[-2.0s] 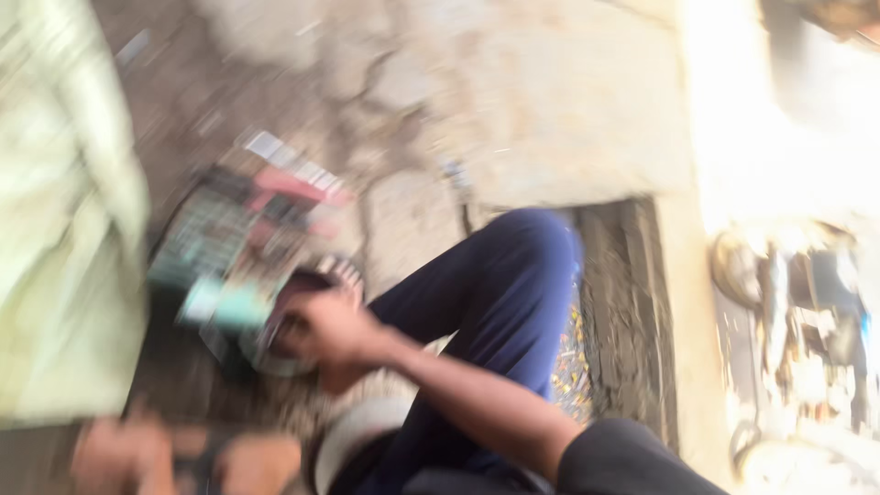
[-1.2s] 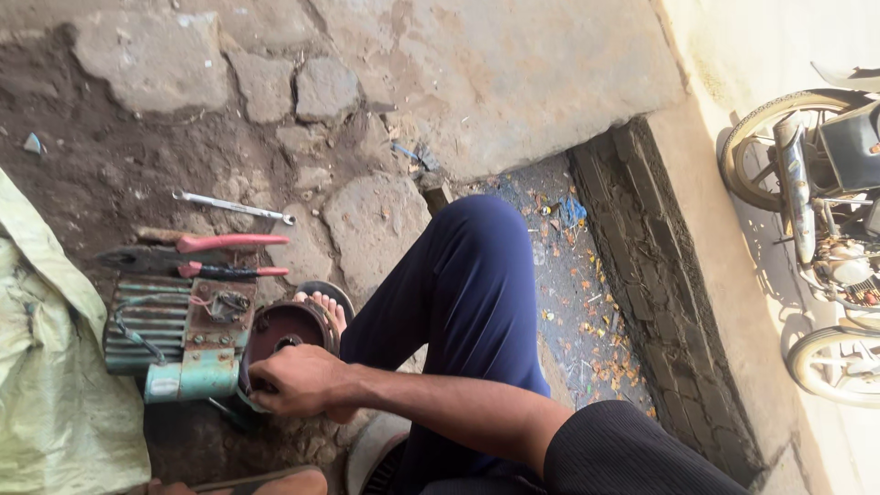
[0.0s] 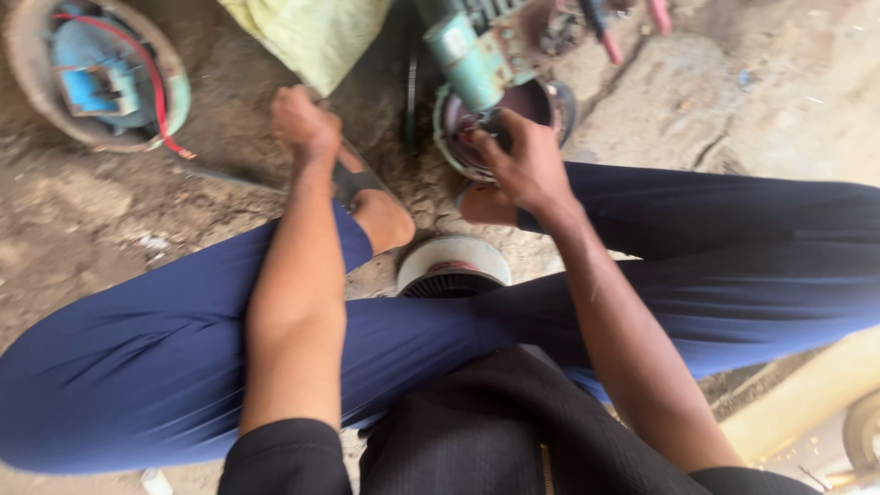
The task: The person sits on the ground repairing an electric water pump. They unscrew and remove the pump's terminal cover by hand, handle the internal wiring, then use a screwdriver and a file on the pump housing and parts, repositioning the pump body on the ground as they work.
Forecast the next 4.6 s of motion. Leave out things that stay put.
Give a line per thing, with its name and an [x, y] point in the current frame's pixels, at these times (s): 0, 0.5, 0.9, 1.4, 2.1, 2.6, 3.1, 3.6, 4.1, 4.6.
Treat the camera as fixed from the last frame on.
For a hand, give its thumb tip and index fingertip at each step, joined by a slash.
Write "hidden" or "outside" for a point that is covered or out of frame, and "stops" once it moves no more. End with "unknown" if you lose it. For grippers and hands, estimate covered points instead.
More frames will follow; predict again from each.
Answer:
bundle of thin coloured motor wires: [474, 132] [454, 173] [437, 206] [414, 197] [412, 191] [418, 197] [418, 199] [408, 204] stops
left hand: [330, 127]/[322, 122] [389, 164]/[387, 158] [434, 187]/[435, 182] [426, 162]/[425, 156] [417, 167]/[416, 159] [418, 168]/[417, 161] [414, 172]/[413, 164] stops
right hand: [483, 164]/[492, 155] [437, 199]/[441, 187] [448, 180]/[446, 176] [466, 148]/[469, 118] [454, 129]/[467, 113] [460, 145]/[473, 120] [464, 140]/[478, 111] [451, 150]/[466, 119] [462, 144]/[477, 112] [455, 151]/[463, 115]

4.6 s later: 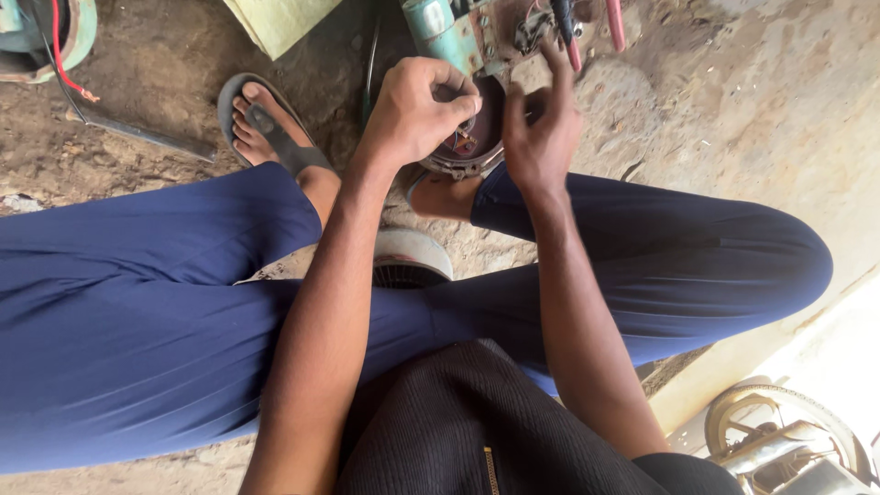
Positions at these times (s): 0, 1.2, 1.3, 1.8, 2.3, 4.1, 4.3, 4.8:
bundle of thin coloured motor wires: [465, 136] [456, 144] [456, 147] [457, 146] [457, 146] [440, 138] [438, 130] [441, 129]
left hand: [474, 105]/[469, 96] [481, 99]/[479, 97] [481, 102]/[479, 97] [474, 99]/[476, 84] [474, 91]/[475, 74] [276, 65]/[265, 62] [270, 60]/[254, 57] [281, 58]/[259, 50]
right hand: [513, 89]/[531, 48] [491, 107]/[488, 96] [491, 109]/[489, 101] [551, 73]/[546, 74] [552, 53]/[551, 50] [459, 170]/[463, 162] [458, 164]/[461, 157] [454, 163]/[458, 156]

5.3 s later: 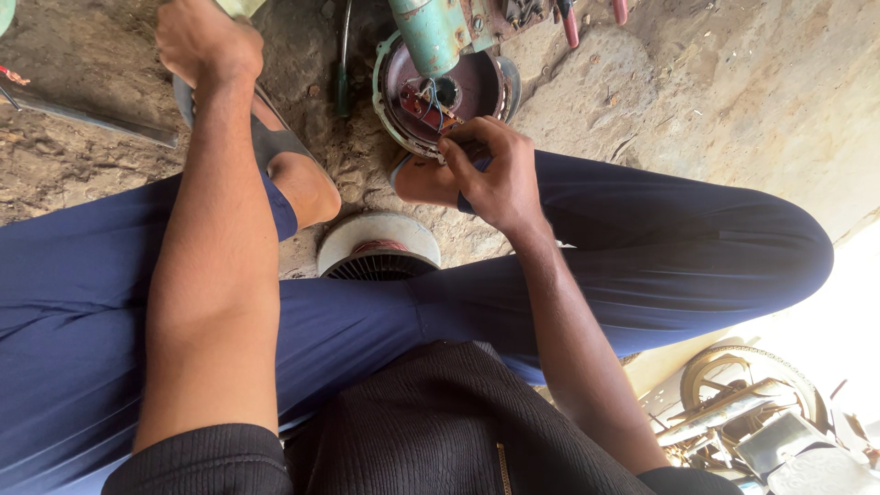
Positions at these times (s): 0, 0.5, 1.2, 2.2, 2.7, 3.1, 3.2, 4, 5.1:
bundle of thin coloured motor wires: [432, 106] [430, 105] [449, 129] hidden hidden [453, 133] [454, 133] [454, 130] [433, 112]
left hand: [240, 10]/outside [249, 26]/[233, 23] [460, 96]/[459, 96] [482, 93]/[497, 86] [473, 80]/[489, 75] [474, 75]/[490, 70] [473, 76]/[489, 70] [472, 75]/[488, 69] outside/[317, 18]
right hand: [446, 147]/[451, 139] [450, 139]/[452, 132] [477, 101]/[475, 88] [535, 71]/[533, 58] [553, 27]/[556, 10] [549, 26]/[556, 9] [547, 26]/[555, 11] [568, 1]/[546, 33] [529, 70]/[533, 48]

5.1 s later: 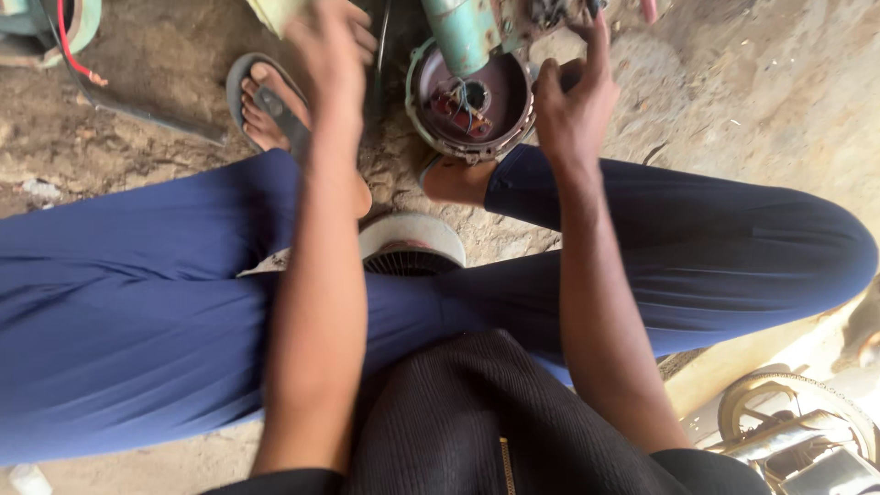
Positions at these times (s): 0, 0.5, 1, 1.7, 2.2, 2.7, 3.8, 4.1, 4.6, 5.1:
left hand: outside/[355, 15] [255, 28]/[239, 24] [290, 44]/[274, 36] [301, 44]/[287, 33] [300, 49]/[280, 40] [294, 45]/[284, 39] [286, 56]/[271, 42] [275, 37]/[261, 34] [323, 26]/[315, 28] [372, 46]/[359, 51]
right hand: [555, 66]/[559, 45] [530, 73]/[525, 53] [512, 81]/[512, 59] [498, 83]/[501, 60] [487, 85]/[491, 72] [478, 92]/[486, 86] [468, 94]/[478, 91] [467, 96]/[475, 93] [425, 105]/[432, 94] [364, 49]/[357, 44]

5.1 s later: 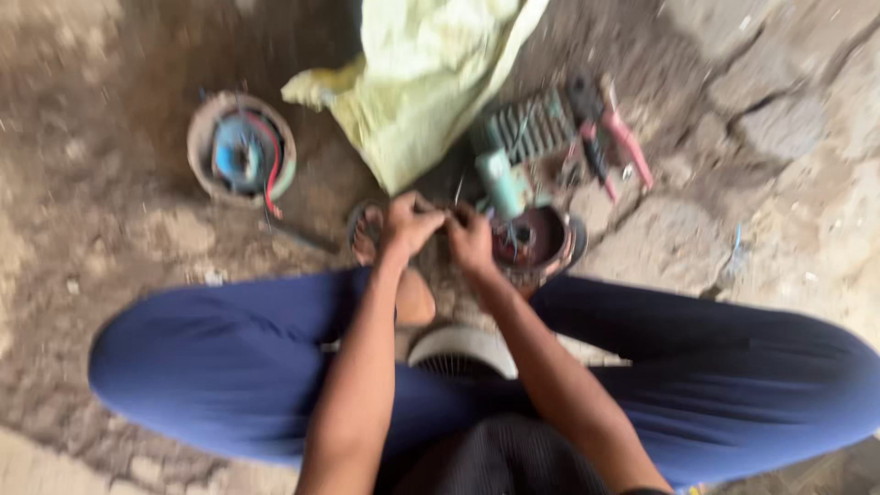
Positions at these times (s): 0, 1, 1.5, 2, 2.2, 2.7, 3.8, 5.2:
left hand: [447, 205]/[438, 208] [456, 210]/[451, 213] [449, 229]/[457, 226] [396, 204]/[386, 200] [390, 208]/[381, 204] [405, 185]/[398, 188] [476, 167]/[468, 170] [498, 167]/[491, 169]
right hand: [440, 207]/[437, 204] [451, 206]/[455, 204] [453, 230]/[451, 224] [447, 241]/[447, 234] [446, 242]/[446, 236] [494, 229]/[497, 224] [567, 192]/[569, 190] [561, 197]/[571, 190]

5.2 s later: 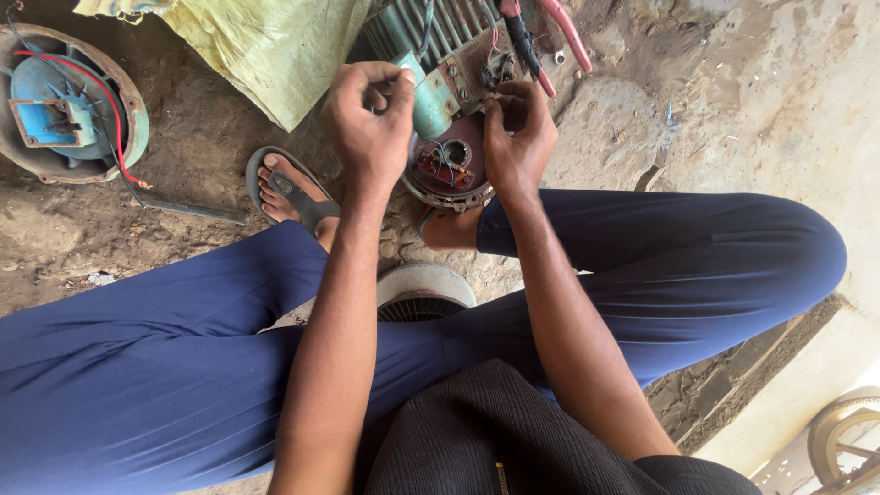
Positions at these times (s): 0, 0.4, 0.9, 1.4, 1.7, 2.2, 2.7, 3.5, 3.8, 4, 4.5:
left hand: [410, 76]/[402, 80] [469, 106]/[461, 105] [487, 107]/[481, 104] [485, 89]/[474, 44] [492, 93]/[481, 49] [490, 97]/[481, 57] [488, 95]/[475, 62] [491, 94]/[474, 59] [485, 98]/[477, 61] stops
right hand: [492, 101]/[502, 90] [509, 110]/[508, 97] [499, 110]/[493, 109] [506, 97]/[501, 100] [503, 95]/[500, 98] [499, 98]/[497, 101] [504, 98]/[501, 103] [499, 86]/[505, 105] [517, 128]/[514, 105] [527, 133]/[520, 103] [526, 106]/[515, 102]

